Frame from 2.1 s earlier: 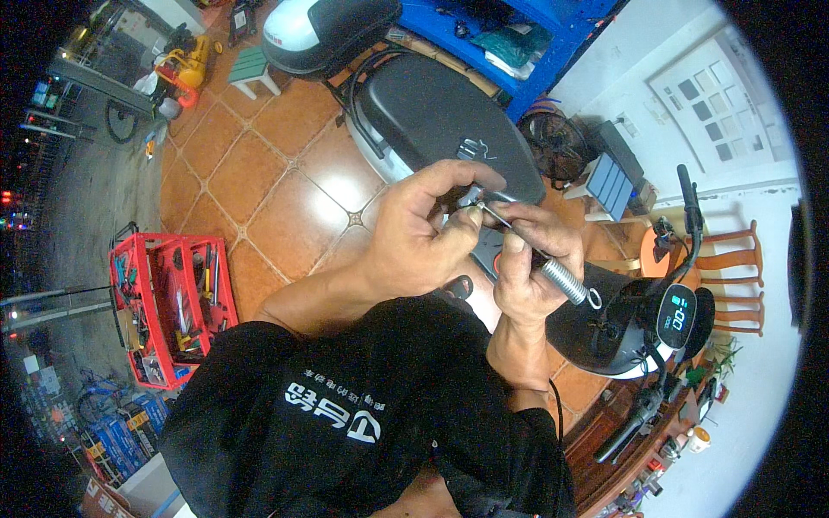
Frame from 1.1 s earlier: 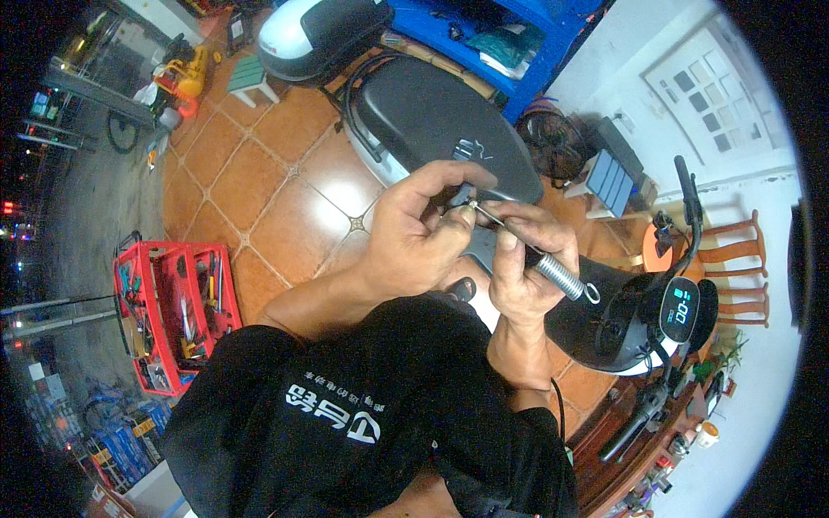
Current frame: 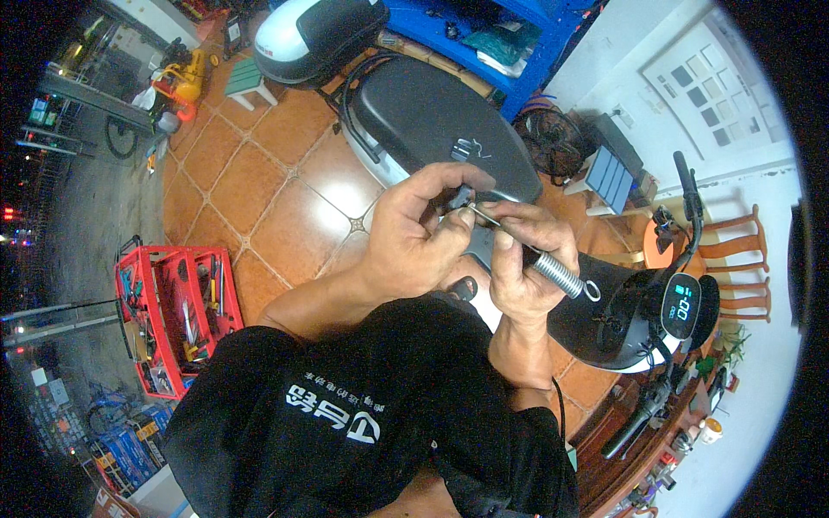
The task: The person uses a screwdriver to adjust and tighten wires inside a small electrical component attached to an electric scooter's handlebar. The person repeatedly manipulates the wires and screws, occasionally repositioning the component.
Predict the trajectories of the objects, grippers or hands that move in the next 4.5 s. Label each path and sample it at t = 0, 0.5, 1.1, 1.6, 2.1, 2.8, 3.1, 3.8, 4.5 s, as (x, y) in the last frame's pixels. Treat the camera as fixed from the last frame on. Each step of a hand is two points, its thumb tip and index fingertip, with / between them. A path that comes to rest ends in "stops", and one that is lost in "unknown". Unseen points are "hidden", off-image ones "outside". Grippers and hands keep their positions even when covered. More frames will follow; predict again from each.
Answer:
silver coil spring with long hook: (551, 267) (550, 266) (553, 266) (557, 266) (559, 264) (562, 267) (563, 265) (567, 257) (566, 256)
small black metal bracket: (461, 197) (461, 197) (459, 199) (457, 204) (452, 219) (455, 230) stops
left hand: (461, 217)/(481, 179) (461, 217)/(478, 176) (462, 217)/(479, 179) (462, 218)/(479, 185) (467, 231)/(478, 206) (470, 245)/(480, 223) stops

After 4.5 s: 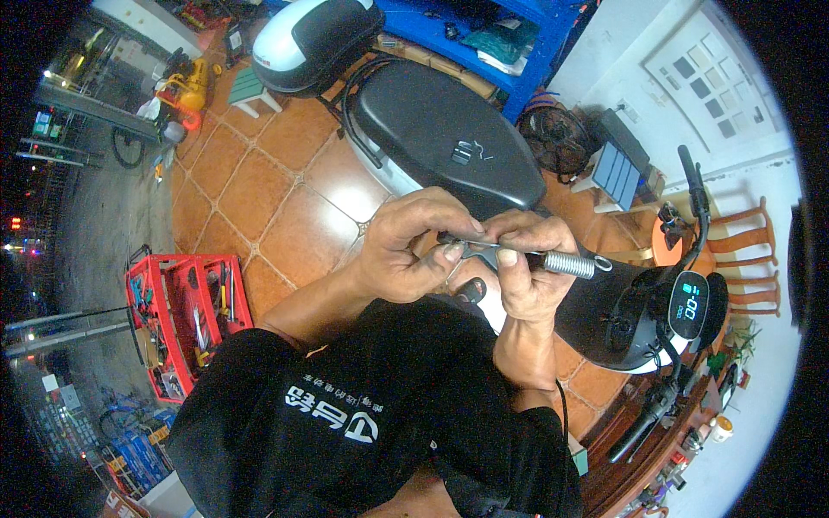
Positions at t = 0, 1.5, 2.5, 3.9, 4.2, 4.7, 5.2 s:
silver coil spring with long hook: (560, 263) (558, 270) (556, 273) (561, 237) (560, 237) (560, 241) (557, 247)
small black metal bracket: (448, 238) (459, 242) (459, 245) (458, 216) (458, 213) stops
left hand: (463, 251)/(473, 229) (476, 253)/(476, 223) (473, 255)/(475, 225) (460, 231)/(479, 203) (460, 229)/(479, 203) stops
right hand: (496, 249)/(511, 243) (493, 246)/(508, 238) (490, 248)/(505, 241) (502, 229)/(510, 224) stops

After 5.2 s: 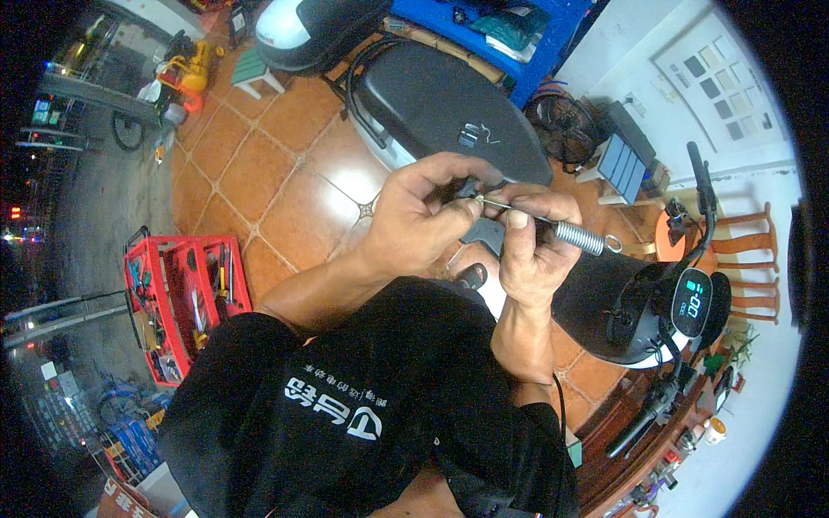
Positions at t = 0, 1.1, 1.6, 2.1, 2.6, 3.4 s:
silver coil spring with long hook: (570, 233) (562, 247) (559, 246) (558, 245) (565, 236) (565, 238)
left hand: (468, 206)/(490, 180) (473, 201)/(490, 171) stops

